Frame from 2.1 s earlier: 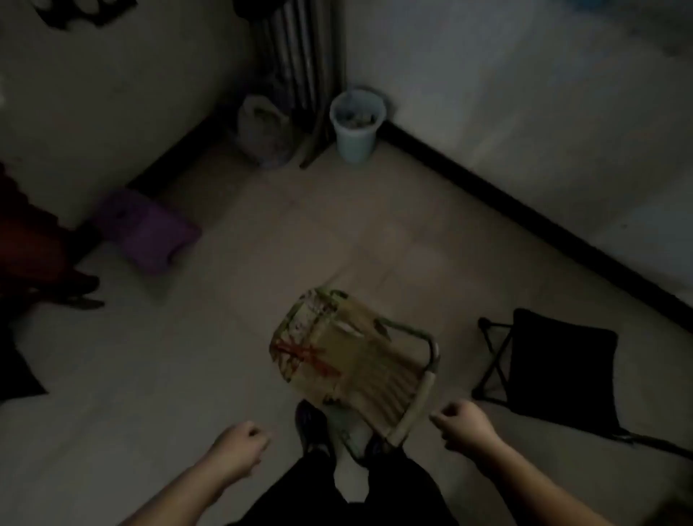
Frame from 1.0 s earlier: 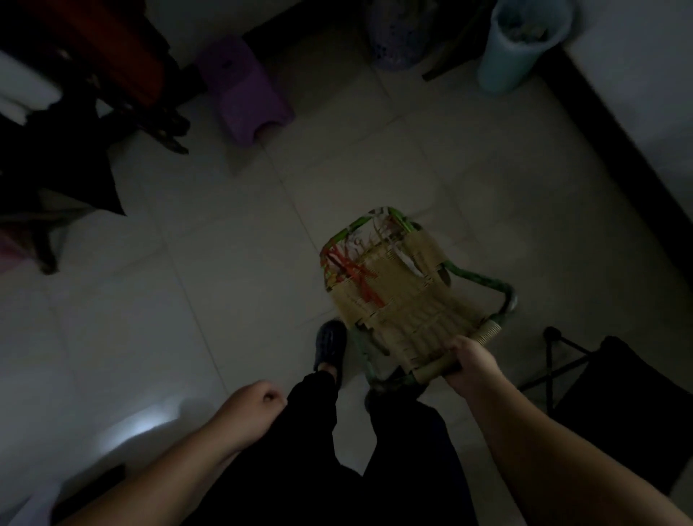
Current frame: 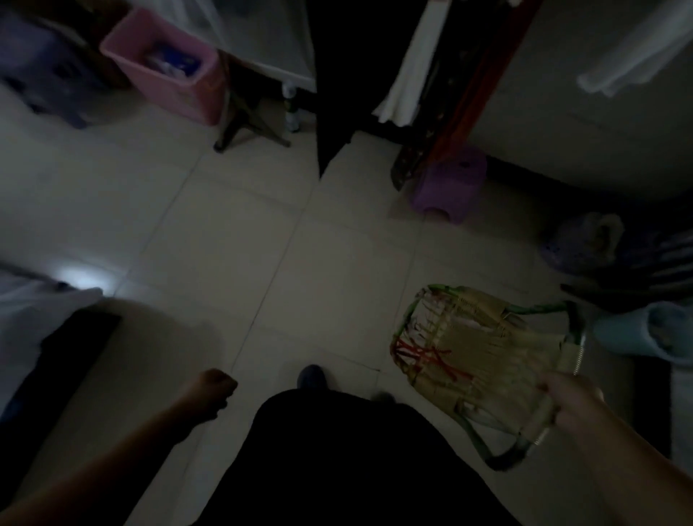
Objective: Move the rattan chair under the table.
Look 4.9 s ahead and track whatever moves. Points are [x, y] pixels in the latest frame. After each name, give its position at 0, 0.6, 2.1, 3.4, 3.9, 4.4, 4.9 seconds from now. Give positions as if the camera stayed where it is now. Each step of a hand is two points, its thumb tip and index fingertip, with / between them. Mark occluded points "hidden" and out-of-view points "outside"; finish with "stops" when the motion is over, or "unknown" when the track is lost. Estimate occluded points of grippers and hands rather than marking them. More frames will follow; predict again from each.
small rattan chair: [482, 363] [371, 267] outside outside outside outside outside
left hand: [233, 387]/[231, 395] [218, 445]/[225, 456] outside outside outside outside outside
right hand: [533, 385]/[537, 376] [408, 255]/[406, 251] outside outside outside outside outside

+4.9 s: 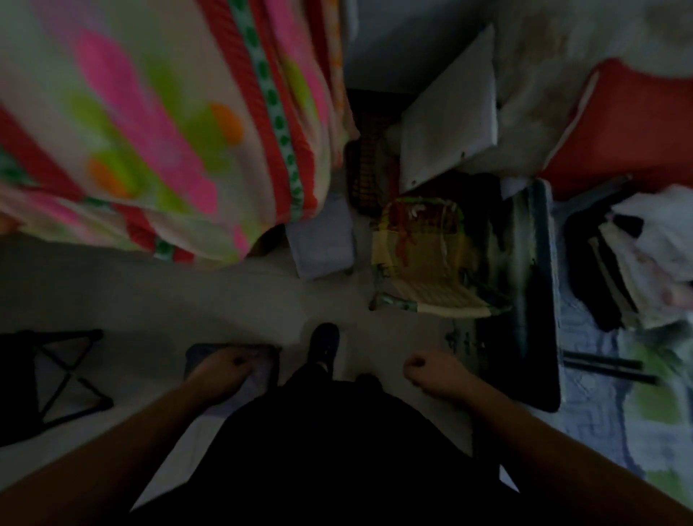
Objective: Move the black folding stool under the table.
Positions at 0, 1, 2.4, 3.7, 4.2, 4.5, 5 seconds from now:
black folding stool: [33, 385] [33, 385] [33, 385] [44, 379] [15, 400] [8, 433] outside
left hand: [250, 364]/[253, 363] outside outside outside outside outside outside
right hand: [405, 370]/[411, 384] [172, 505]/[166, 512] outside outside outside outside outside

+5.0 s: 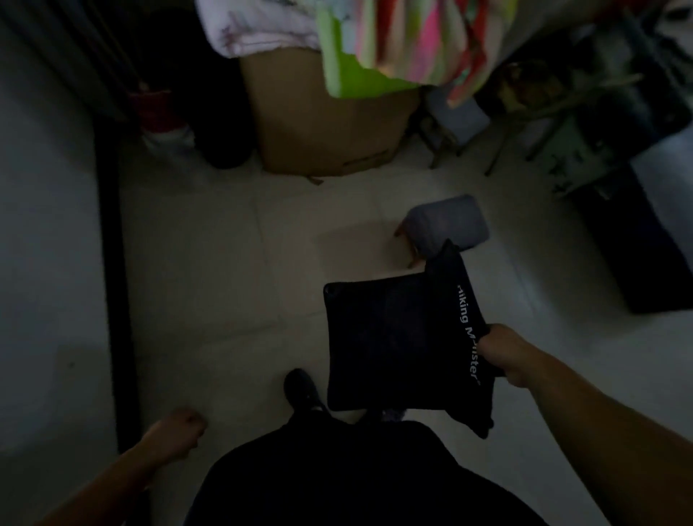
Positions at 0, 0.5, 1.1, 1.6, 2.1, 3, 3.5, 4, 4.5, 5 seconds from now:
black folding stool: [401, 342] [486, 407] [574, 436] [627, 371] [634, 290] [574, 177] [557, 184] [556, 188] [551, 181] [551, 181]
left hand: [199, 424]/[200, 433] [402, 380]/[398, 388] [486, 327]/[487, 329] [552, 208]/[553, 214] [621, 195]/[626, 194] [586, 133]/[594, 130] [580, 150]/[590, 140] [588, 150]/[590, 150] [622, 121]/[625, 122] [626, 195]/[641, 192]
right hand: [462, 341]/[461, 350] [572, 456]/[568, 460] [692, 477]/[683, 471] outside outside [666, 134]/[666, 129] [635, 150]/[633, 147] [644, 156]/[643, 154] [686, 141]/[685, 138] outside

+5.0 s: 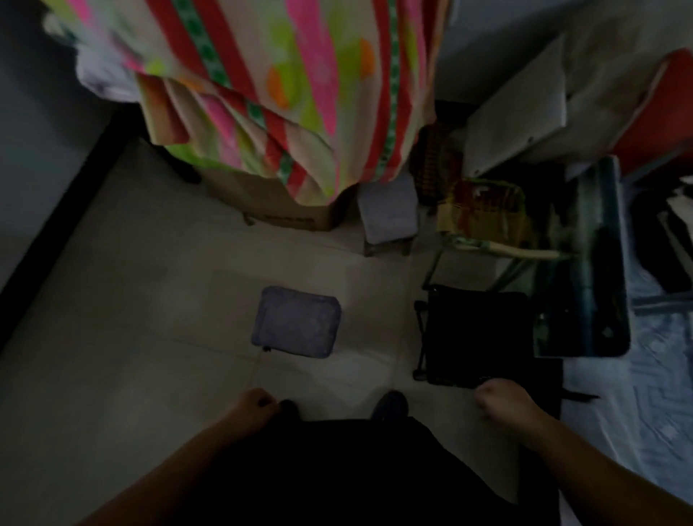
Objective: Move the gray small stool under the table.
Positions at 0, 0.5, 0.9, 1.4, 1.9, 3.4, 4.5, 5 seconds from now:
gray dotted small stool: [297, 321] [297, 321] [297, 321] [297, 321] [299, 321] [392, 466] [487, 459] [485, 487]
left hand: [276, 410]/[272, 419] [94, 471]/[88, 480] [69, 400]/[66, 409] [181, 344]/[184, 349] [239, 326]/[237, 331] [247, 391]/[245, 392] [396, 442]/[395, 444] [405, 439]/[403, 441]
right hand: [487, 406]/[489, 413] [293, 400]/[284, 407] [260, 416]/[255, 427] [311, 349]/[310, 360] [314, 317]/[325, 327] [413, 471]/[405, 488] [515, 490]/[503, 481] [508, 525]/outside

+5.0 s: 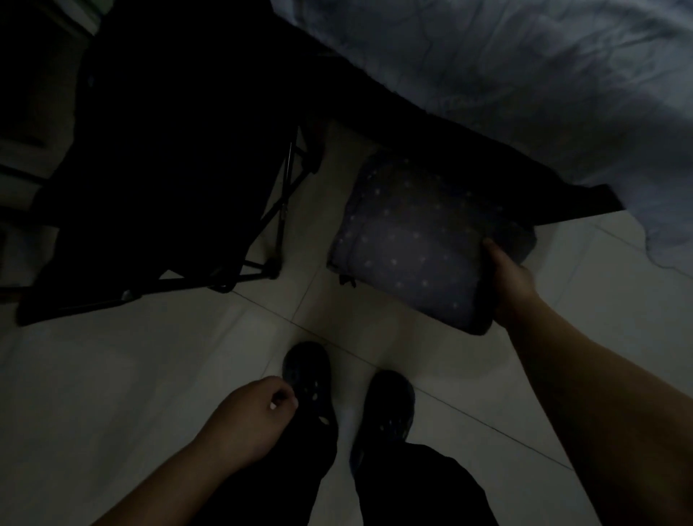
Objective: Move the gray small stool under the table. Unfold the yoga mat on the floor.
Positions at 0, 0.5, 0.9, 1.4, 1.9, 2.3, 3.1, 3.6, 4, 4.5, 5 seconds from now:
gray dotted small stool: [428, 241] [438, 241] [434, 265] stops
left hand: [294, 398]/[297, 402] [242, 494]/[242, 493] unknown
right hand: [485, 237]/[482, 254] [477, 304]/[497, 304] unknown

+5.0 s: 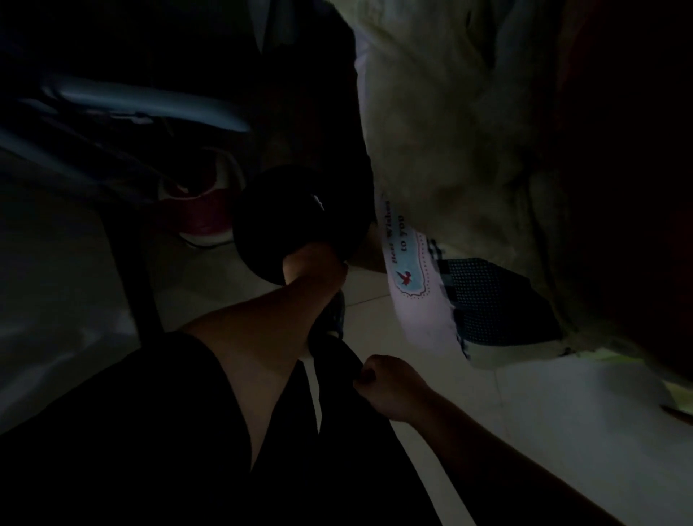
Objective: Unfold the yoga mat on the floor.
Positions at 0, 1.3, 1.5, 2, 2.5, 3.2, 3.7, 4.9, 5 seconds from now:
rolled black yoga mat: [290, 222] [272, 300] [307, 308] [440, 403] [514, 476] [573, 519] outside outside outside
left hand: [336, 264]/[325, 260] [308, 481]/[308, 443] outside/[360, 487] outside outside outside outside outside outside
right hand: [360, 378]/[376, 389] outside outside outside outside outside outside outside outside

